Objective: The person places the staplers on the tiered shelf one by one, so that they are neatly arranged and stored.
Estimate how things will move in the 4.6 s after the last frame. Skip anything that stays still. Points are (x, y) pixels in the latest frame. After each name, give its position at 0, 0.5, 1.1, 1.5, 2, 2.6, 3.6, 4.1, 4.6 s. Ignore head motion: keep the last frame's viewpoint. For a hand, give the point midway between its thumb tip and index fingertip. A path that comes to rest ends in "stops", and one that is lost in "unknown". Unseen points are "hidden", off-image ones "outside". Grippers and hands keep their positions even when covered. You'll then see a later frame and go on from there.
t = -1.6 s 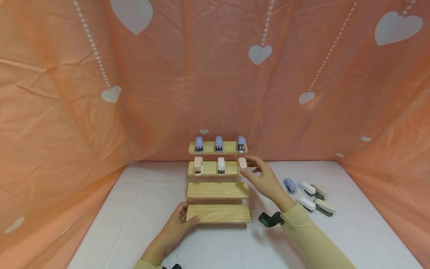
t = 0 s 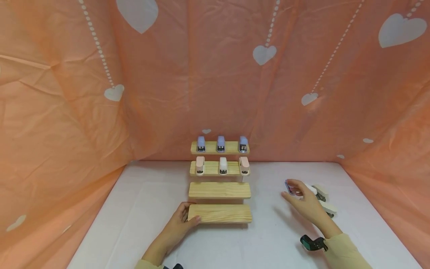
white mini stapler: (309, 204) (309, 204) (305, 207) (299, 207) (292, 207) (259, 194) (210, 186) (200, 185) (200, 185)
right hand: (282, 186) (298, 196) (295, 205) (293, 205) (287, 202) (257, 193) (207, 186) (197, 184) (197, 185)

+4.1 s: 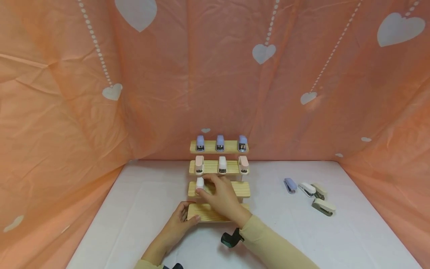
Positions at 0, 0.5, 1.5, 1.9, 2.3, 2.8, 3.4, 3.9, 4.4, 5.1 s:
purple mini stapler: (290, 185) (290, 185) (290, 185) (290, 185) (291, 184) (291, 185) (288, 184) (286, 185) (284, 184) (281, 184)
right hand: (197, 184) (196, 184) (249, 183) (278, 178) (287, 178) (286, 182) (286, 181) (286, 182) (282, 182) (278, 181)

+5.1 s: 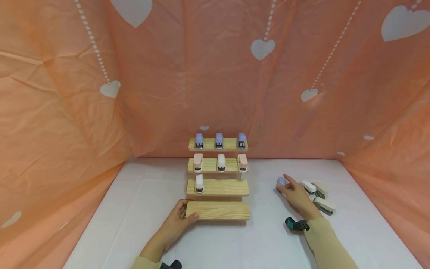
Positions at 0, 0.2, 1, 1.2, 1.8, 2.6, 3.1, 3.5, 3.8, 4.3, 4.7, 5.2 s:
purple mini stapler: (281, 182) (281, 182) (272, 194) (267, 190) (240, 192) (222, 184) stops
right hand: (278, 180) (276, 180) (268, 191) (264, 189) (237, 193) (217, 185) (218, 186) (219, 187) (219, 188) (237, 191) (270, 192) (301, 190)

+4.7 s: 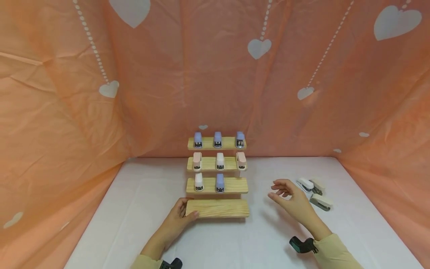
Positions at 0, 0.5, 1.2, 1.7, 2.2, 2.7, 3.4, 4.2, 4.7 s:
cream and olive stapler: (321, 203) (320, 201) (319, 199) (318, 200) (320, 205) (318, 206) (288, 193) (250, 185) (240, 182)
right hand: (268, 189) (298, 187) (307, 189) (305, 194) (313, 200) (316, 203) (285, 189) (248, 182) (239, 179)

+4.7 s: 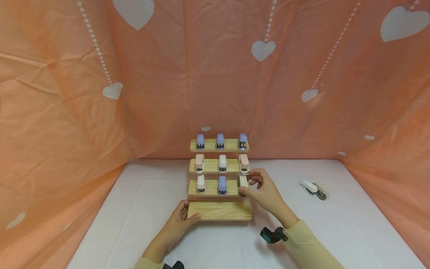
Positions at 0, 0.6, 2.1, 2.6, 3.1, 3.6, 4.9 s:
white mini stapler: (308, 188) (308, 188) (308, 188) (304, 188) (297, 190) (290, 193) (241, 212)
right hand: (242, 181) (241, 182) (301, 179) (297, 184) (294, 186) (287, 191) (239, 214)

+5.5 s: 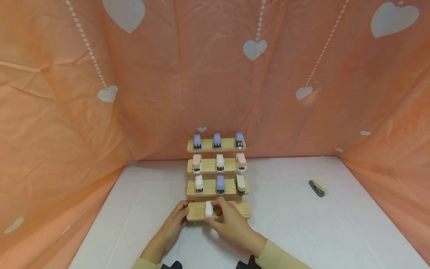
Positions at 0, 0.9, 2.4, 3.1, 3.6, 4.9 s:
white mini stapler: (209, 211) (199, 209) stops
right hand: (205, 212) (197, 212) (256, 202) (276, 189) (287, 183) (312, 185)

